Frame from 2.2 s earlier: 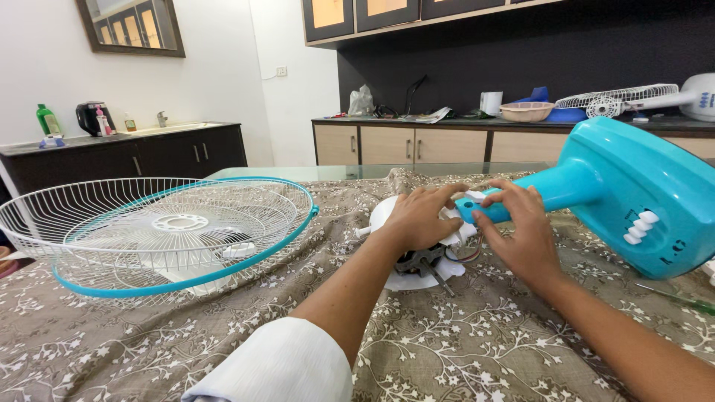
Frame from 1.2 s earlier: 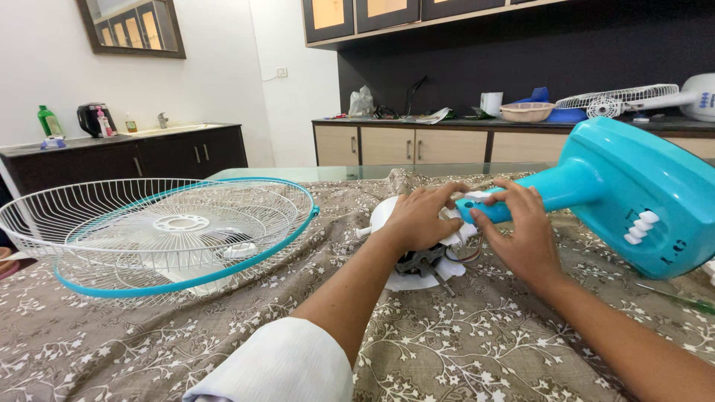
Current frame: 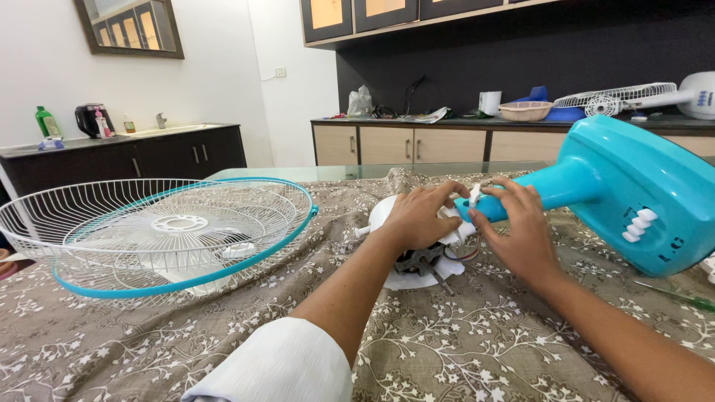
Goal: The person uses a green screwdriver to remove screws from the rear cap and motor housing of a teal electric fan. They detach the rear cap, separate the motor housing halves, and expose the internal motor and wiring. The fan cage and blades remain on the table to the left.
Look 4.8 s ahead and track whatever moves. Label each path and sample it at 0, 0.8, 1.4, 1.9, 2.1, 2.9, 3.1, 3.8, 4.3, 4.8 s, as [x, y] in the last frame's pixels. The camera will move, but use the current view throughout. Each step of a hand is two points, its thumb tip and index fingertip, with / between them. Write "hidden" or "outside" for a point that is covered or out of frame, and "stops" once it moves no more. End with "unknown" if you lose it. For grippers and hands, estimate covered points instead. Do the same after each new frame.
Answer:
left hand: [458, 224]/[463, 196] [458, 222]/[463, 188] [458, 222]/[462, 180] [458, 223]/[464, 186] [458, 223]/[465, 200] [459, 224]/[465, 196] [461, 223]/[468, 199] [459, 223]/[466, 198] [460, 223]/[452, 204] [460, 223]/[451, 204]
right hand: [471, 214]/[484, 190] [474, 212]/[487, 202] [471, 214]/[487, 195] [472, 213]/[485, 188] [468, 216]/[479, 182] [468, 217]/[485, 192] [465, 219]/[479, 187] [467, 216]/[484, 188] [475, 200]/[483, 189] [491, 181]/[482, 176]

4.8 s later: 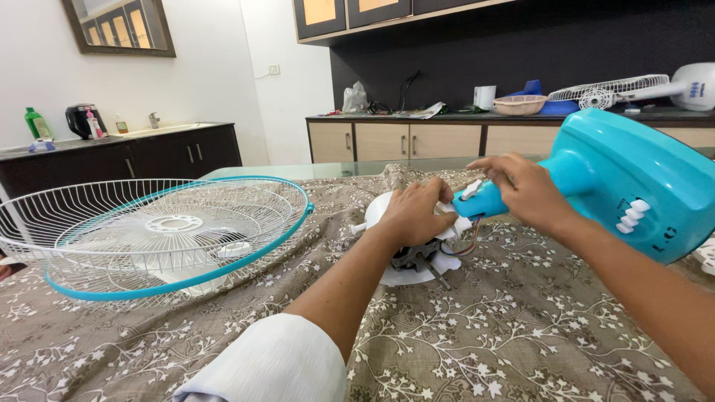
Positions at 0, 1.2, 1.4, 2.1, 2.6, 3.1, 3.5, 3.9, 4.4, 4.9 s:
right hand: [484, 176]/[474, 171] [472, 199]/[462, 183] [483, 191]/[464, 189] [474, 200]/[463, 192] [471, 198]/[474, 179] [481, 196]/[465, 192] [462, 192]/[480, 180] [477, 194]/[463, 183] [463, 195]/[473, 176] [477, 182]/[466, 186]

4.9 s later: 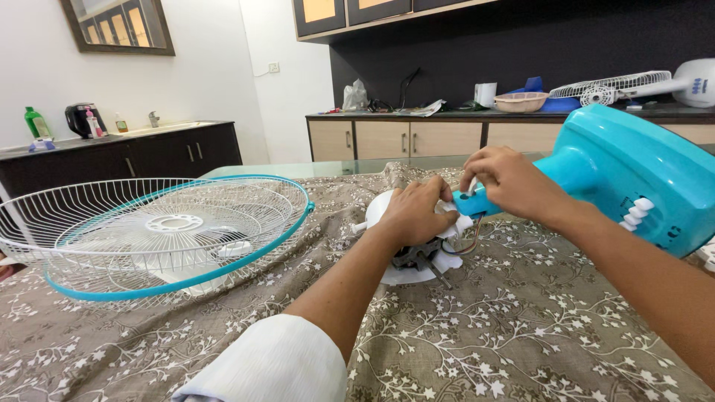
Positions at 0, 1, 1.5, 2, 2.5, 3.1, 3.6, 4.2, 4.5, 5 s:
teal fan body with white motor housing: [566, 172] [570, 170] [563, 170] [566, 172] [560, 170] [543, 138] [538, 141] [495, 178] stops
white plastic wing knob: [473, 184] [485, 180] [570, 257] [583, 280] stops
left hand: [455, 217]/[444, 199] [455, 216]/[445, 198] [453, 216]/[443, 197] [454, 217]/[446, 199] [433, 194]/[423, 190] [373, 207]/[359, 223] [345, 227]/[346, 226] [314, 222]/[313, 219] [317, 221]/[315, 223] [318, 202]/[315, 209]
right hand: [476, 179]/[465, 182] [495, 189]/[473, 181] [560, 269]/[547, 249] [553, 259]/[560, 253] [639, 206]/[663, 201] [630, 166]/[648, 157] [622, 162]/[665, 142] [569, 198]/[604, 172] [594, 233]/[621, 204] [654, 288]/[648, 277]

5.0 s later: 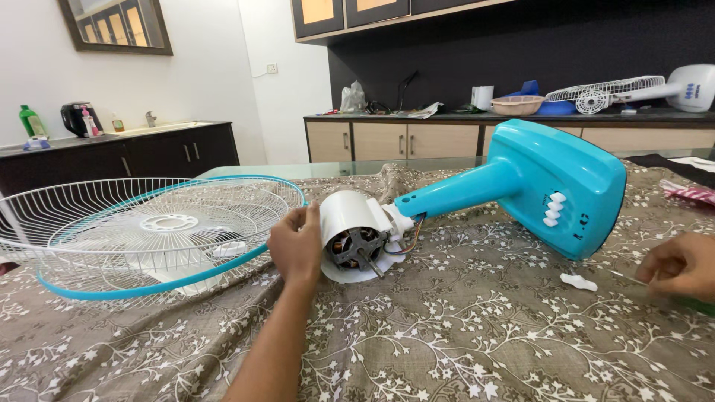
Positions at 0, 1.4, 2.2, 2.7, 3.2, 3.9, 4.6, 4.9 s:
green screwdriver: [674, 296] [422, 170] [414, 169] [412, 170] [413, 169] [404, 170] [410, 171] [416, 171]
left hand: [314, 204]/[311, 211] [418, 242]/[402, 200] [419, 243]/[401, 200] [418, 244]/[400, 204] [419, 244]/[399, 201] [418, 242]/[396, 213] stops
right hand: [647, 291]/[642, 280] [414, 169]/[423, 170] [399, 168]/[416, 168] [404, 165]/[414, 163] [407, 163]/[415, 160] [391, 174]/[395, 150] [401, 167]/[397, 152] [414, 164]/[400, 146]

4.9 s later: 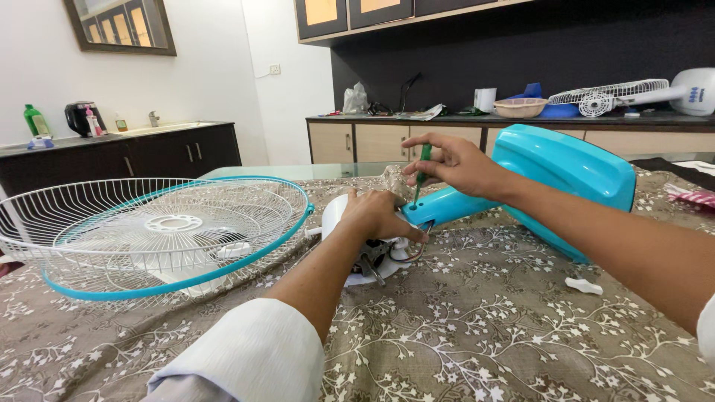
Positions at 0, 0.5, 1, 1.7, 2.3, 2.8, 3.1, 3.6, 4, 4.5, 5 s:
left hand: [423, 247]/[401, 220] [425, 248]/[400, 218] [425, 247]/[400, 221] [425, 247]/[400, 217] [424, 248]/[400, 214] [425, 249]/[402, 215] [425, 248]/[401, 217] [425, 247]/[400, 216] [428, 219]/[405, 194] [463, 234]/[465, 238] [438, 234]/[430, 225]
right hand: [419, 166]/[405, 148] [419, 165]/[424, 144] [409, 172]/[393, 155] [403, 161]/[400, 146] [406, 161]/[402, 143] [407, 163]/[412, 142] [405, 170]/[411, 149] [420, 163]/[420, 144] [413, 163]/[422, 151] [418, 156]/[419, 145] [412, 157]/[417, 148]

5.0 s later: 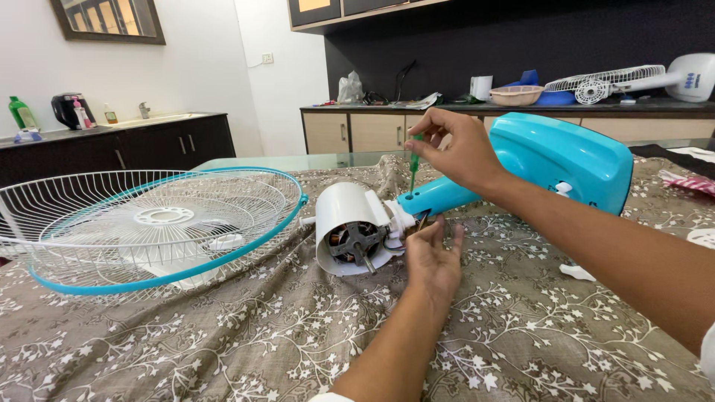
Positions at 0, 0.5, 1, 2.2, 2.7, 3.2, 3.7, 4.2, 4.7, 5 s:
left hand: [436, 225]/[427, 216] [440, 234]/[426, 219] [442, 234]/[427, 219] stops
right hand: [409, 147]/[414, 138] [402, 149]/[418, 134] [409, 144]/[415, 136] [403, 149]/[408, 133] [417, 142]/[410, 126] [414, 142]/[412, 118] [417, 150]/[405, 126] [415, 150]/[403, 129] [405, 163]/[400, 136] [416, 160]/[397, 132]

